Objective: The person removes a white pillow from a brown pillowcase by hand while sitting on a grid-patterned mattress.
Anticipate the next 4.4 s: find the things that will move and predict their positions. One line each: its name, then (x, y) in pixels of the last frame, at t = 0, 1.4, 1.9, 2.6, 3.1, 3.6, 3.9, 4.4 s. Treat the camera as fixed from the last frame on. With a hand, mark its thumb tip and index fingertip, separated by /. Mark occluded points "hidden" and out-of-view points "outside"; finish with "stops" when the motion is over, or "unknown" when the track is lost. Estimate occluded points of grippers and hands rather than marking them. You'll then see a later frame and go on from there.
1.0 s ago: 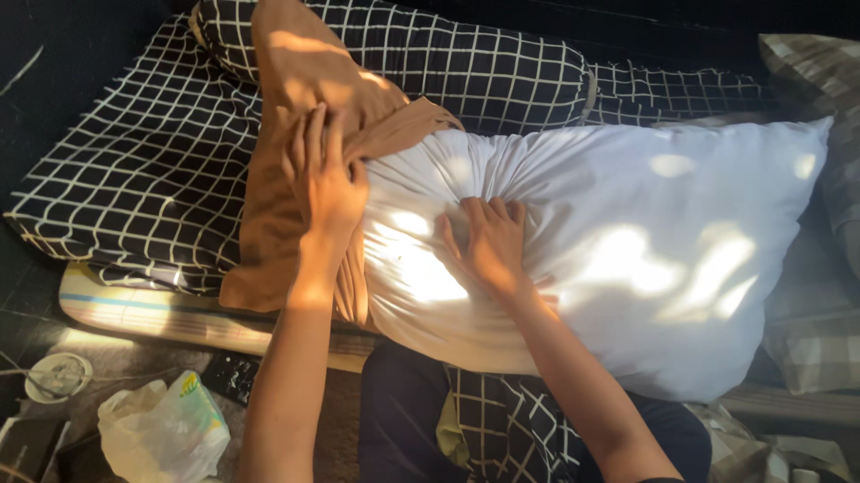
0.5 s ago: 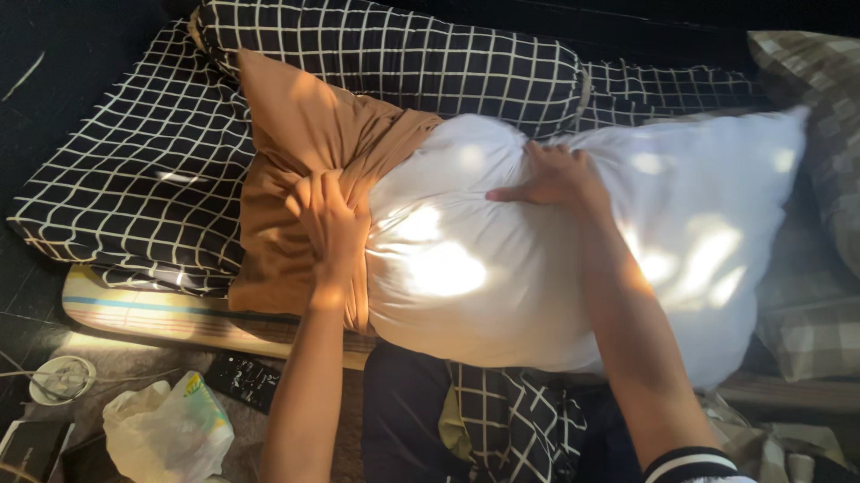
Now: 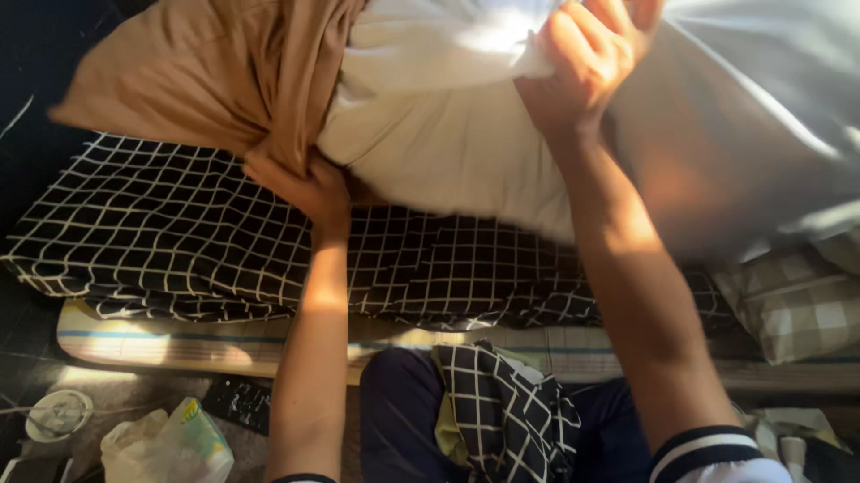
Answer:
white pillow: (591, 114) (624, 210) (616, 204) (606, 204) (624, 204) (611, 215) (590, 213) (581, 217)
brown pillowcase: (222, 74) (373, 183) (360, 176) (355, 178) (358, 172) (347, 191) (361, 215) (351, 207)
left hand: (299, 139)/(280, 139) (422, 209)/(399, 171) (366, 149)/(355, 156) (381, 216)/(366, 205) (460, 137)/(435, 88) (353, 127)/(330, 110) (354, 133)/(344, 130) (388, 142)/(353, 100)
right hand: (535, 34)/(561, 57) (525, 210)/(538, 216) (535, 260)/(555, 268) (454, 142)/(471, 124) (469, 168)/(482, 163) (472, 186)/(488, 184) (420, 147)/(437, 108) (406, 171)/(420, 148)

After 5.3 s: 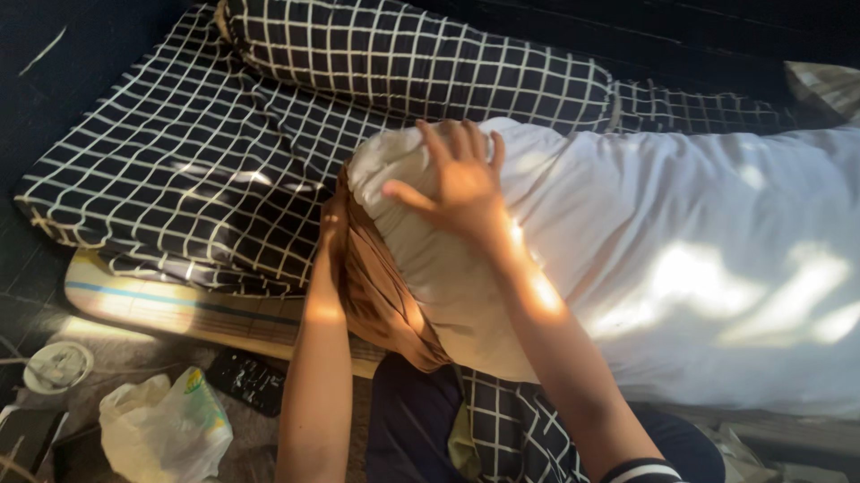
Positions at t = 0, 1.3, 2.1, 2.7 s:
white pillow: (632, 262) (631, 253) (582, 243) (582, 243)
brown pillowcase: (379, 282) (336, 250) (240, 272) (324, 296)
left hand: (341, 179)/(340, 176) (264, 268)/(240, 245) (201, 304)/(129, 284) (324, 253)/(274, 214)
right hand: (400, 188)/(431, 130) (537, 173)/(530, 153) (283, 344)/(266, 330) (371, 348)/(370, 329)

